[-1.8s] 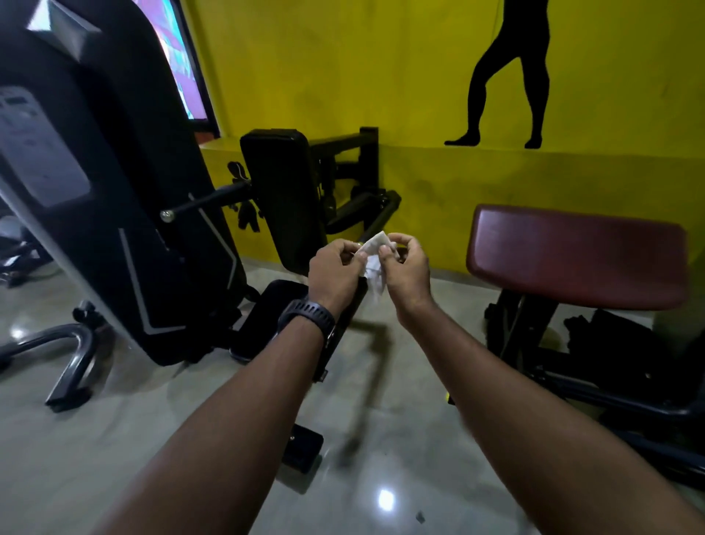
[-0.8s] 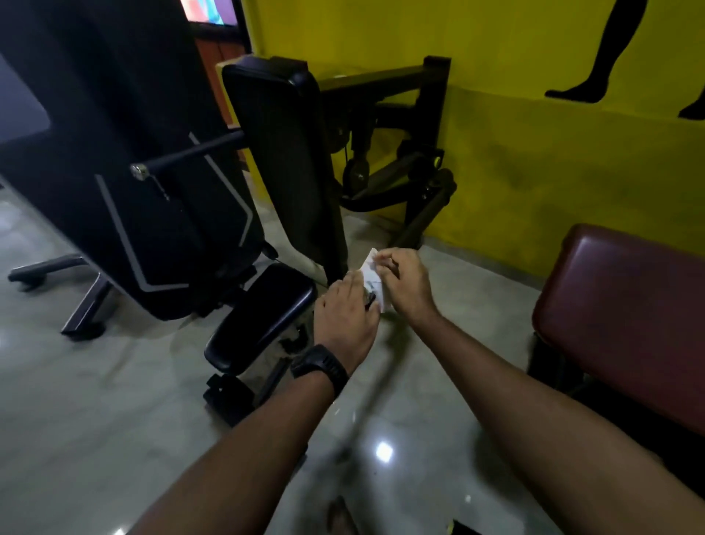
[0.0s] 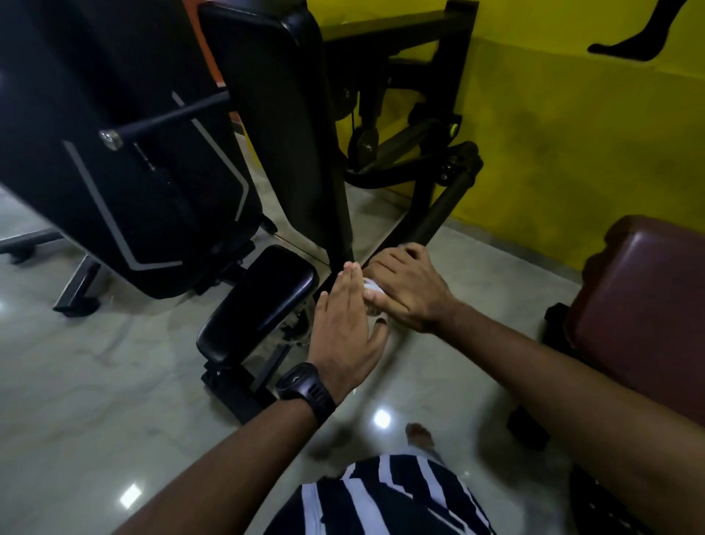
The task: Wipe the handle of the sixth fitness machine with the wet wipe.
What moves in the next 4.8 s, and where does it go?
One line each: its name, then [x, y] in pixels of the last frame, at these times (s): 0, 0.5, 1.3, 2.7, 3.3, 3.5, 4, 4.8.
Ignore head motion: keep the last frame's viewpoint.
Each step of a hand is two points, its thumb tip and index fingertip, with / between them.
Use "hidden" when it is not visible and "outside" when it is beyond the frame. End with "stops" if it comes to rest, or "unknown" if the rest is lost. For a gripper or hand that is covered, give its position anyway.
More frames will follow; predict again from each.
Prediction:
white wet wipe: [372, 287] [370, 279] [366, 267] [400, 261] hidden hidden hidden [406, 244]
right hand: [365, 281]/[372, 281] [358, 274]/[376, 280] [373, 264]/[365, 265] [394, 272]/[413, 252] [390, 264]/[380, 259] [379, 271]/[372, 272] [396, 240]/[392, 251] [391, 247]/[430, 219]

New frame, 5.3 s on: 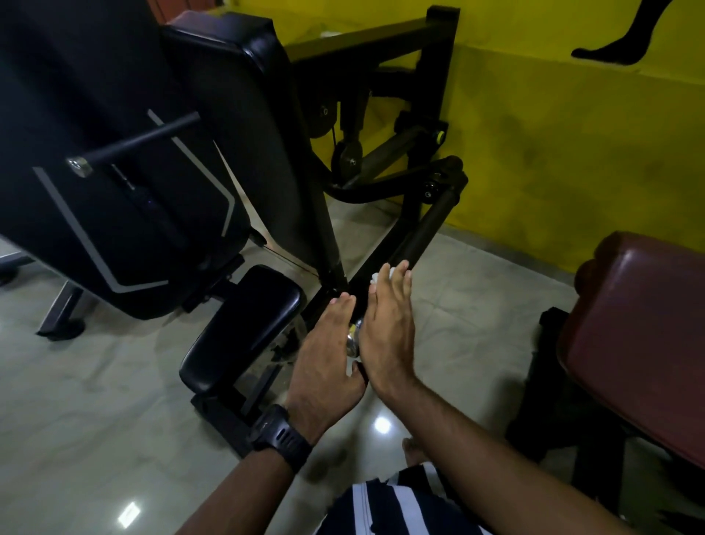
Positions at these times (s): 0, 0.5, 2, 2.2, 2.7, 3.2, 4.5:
white wet wipe: [381, 275] [400, 273] [402, 284] [397, 275] [399, 280] [410, 286] [370, 279]
left hand: [369, 355]/[349, 297] [365, 359]/[350, 295] [369, 355]/[353, 294] [370, 355]/[354, 295] [369, 354]/[365, 293] stops
right hand: [374, 289]/[390, 259] [397, 281]/[419, 265] [396, 292]/[389, 284] [394, 283]/[396, 276] [399, 288]/[399, 283] [387, 278]/[376, 282] [376, 276]/[368, 272]

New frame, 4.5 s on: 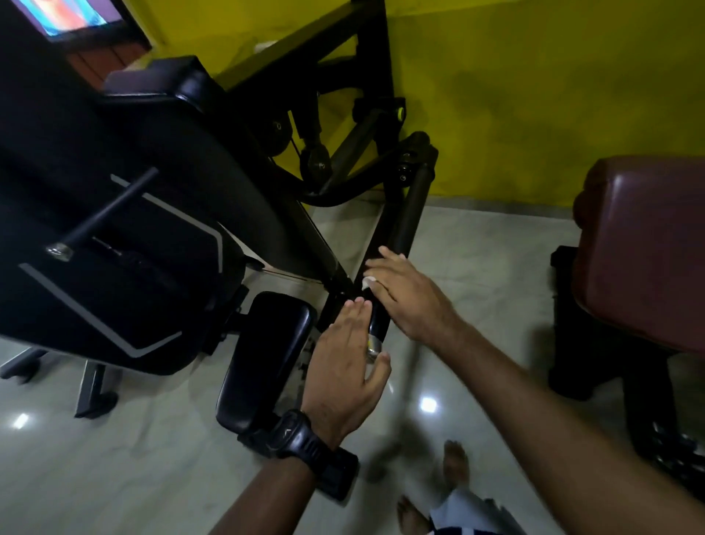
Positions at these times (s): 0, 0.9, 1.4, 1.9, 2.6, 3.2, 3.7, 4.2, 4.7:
white wet wipe: [368, 282] [409, 267] [396, 248] [372, 253] [368, 266] [405, 252] [410, 246] [407, 242] [402, 231]
left hand: [387, 349]/[367, 299] [372, 346]/[373, 299] [377, 339]/[376, 290] [376, 338]/[372, 289] [388, 337]/[375, 291] [387, 334]/[376, 288] [392, 332]/[380, 276] [389, 327]/[387, 269] [389, 323]/[384, 266]
right hand: [372, 279]/[364, 276] [404, 273]/[391, 272] [395, 255]/[413, 239] [378, 253]/[376, 228] [368, 261]/[379, 260] [403, 251]/[399, 251] [409, 243]/[400, 244] [400, 250]/[409, 242] [400, 241]/[416, 225]

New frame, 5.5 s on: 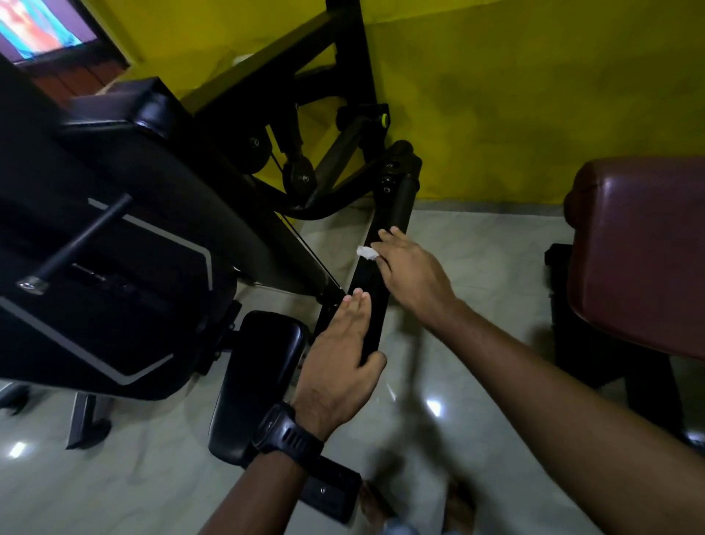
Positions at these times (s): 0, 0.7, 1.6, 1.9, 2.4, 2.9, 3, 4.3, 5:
white wet wipe: [368, 253] [403, 241] [401, 236] [376, 245] [367, 258] [385, 242] [400, 234] [386, 240] [376, 241]
left hand: [379, 342]/[365, 281] [381, 343]/[371, 280] [375, 331]/[371, 277] [373, 334]/[365, 278] [379, 317]/[366, 270] [378, 316]/[366, 269] [378, 314]/[367, 267] [379, 308]/[374, 265] [384, 302]/[376, 256]
right hand: [380, 251]/[373, 237] [398, 249]/[387, 261] [400, 239]/[395, 241] [387, 251]/[379, 230] [370, 254]/[369, 251] [390, 251]/[393, 232] [401, 243]/[395, 239] [387, 246]/[386, 234] [378, 235]/[377, 230]

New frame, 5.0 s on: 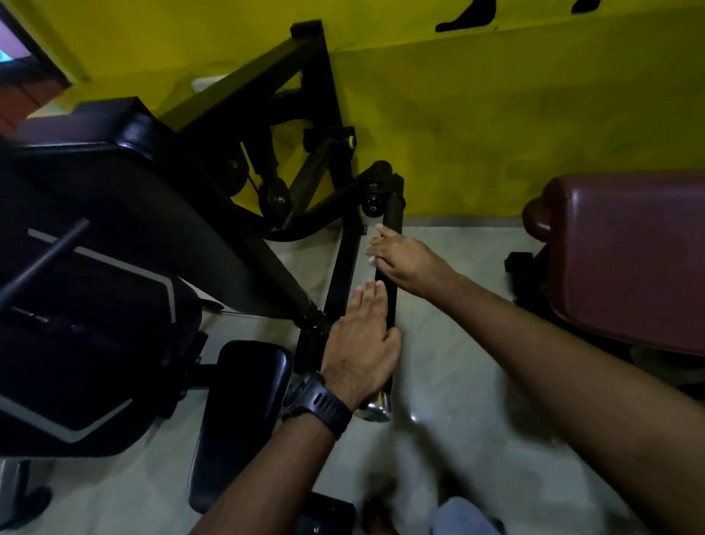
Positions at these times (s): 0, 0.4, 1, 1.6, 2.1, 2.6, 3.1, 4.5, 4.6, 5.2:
white wet wipe: [372, 259] [375, 245] [394, 231] [405, 231] [383, 227] [370, 235] [370, 240] [385, 219] [386, 216] [406, 217]
left hand: [393, 320]/[379, 274] [392, 300]/[377, 258] [392, 295]/[381, 254] [388, 297]/[381, 254] [391, 293]/[383, 248] [394, 285]/[381, 240] [394, 284]/[379, 240] [395, 273]/[386, 247] [395, 274]/[388, 251] [391, 279]/[379, 243]
right hand: [375, 253]/[372, 248] [381, 239]/[375, 236] [387, 232]/[392, 233] [406, 231]/[391, 243] [390, 239]/[398, 212] [374, 238]/[374, 234] [371, 238]/[382, 236] [391, 223]/[408, 205] [394, 228]/[409, 215] [412, 210]/[395, 225]

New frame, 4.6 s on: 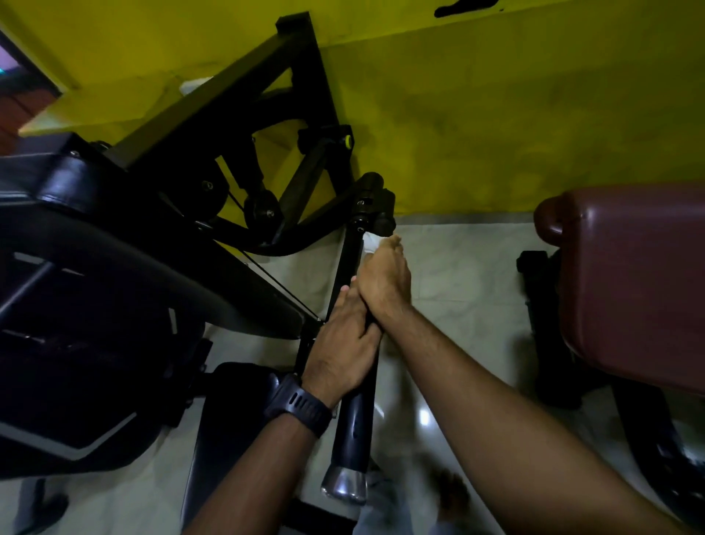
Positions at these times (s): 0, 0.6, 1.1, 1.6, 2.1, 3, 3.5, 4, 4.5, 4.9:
white wet wipe: [372, 242] [395, 242] [361, 270] [361, 271] [363, 263] [368, 244] [364, 249] [367, 239] [388, 252] [390, 244]
left hand: [378, 315]/[373, 284] [374, 320]/[361, 277] [377, 342]/[360, 289] [375, 338]/[356, 289] [378, 318]/[361, 275] [378, 307]/[363, 262] [376, 310]/[362, 267] [376, 311]/[360, 270] [375, 311]/[360, 272] [375, 318]/[361, 276]
right hand: [380, 256]/[399, 239] [400, 236]/[383, 250] [364, 279]/[373, 245] [373, 273]/[355, 254] [379, 264]/[357, 257] [394, 242]/[364, 239] [375, 246]/[357, 248] [380, 262]/[362, 243] [393, 257]/[387, 252] [388, 255]/[379, 260]

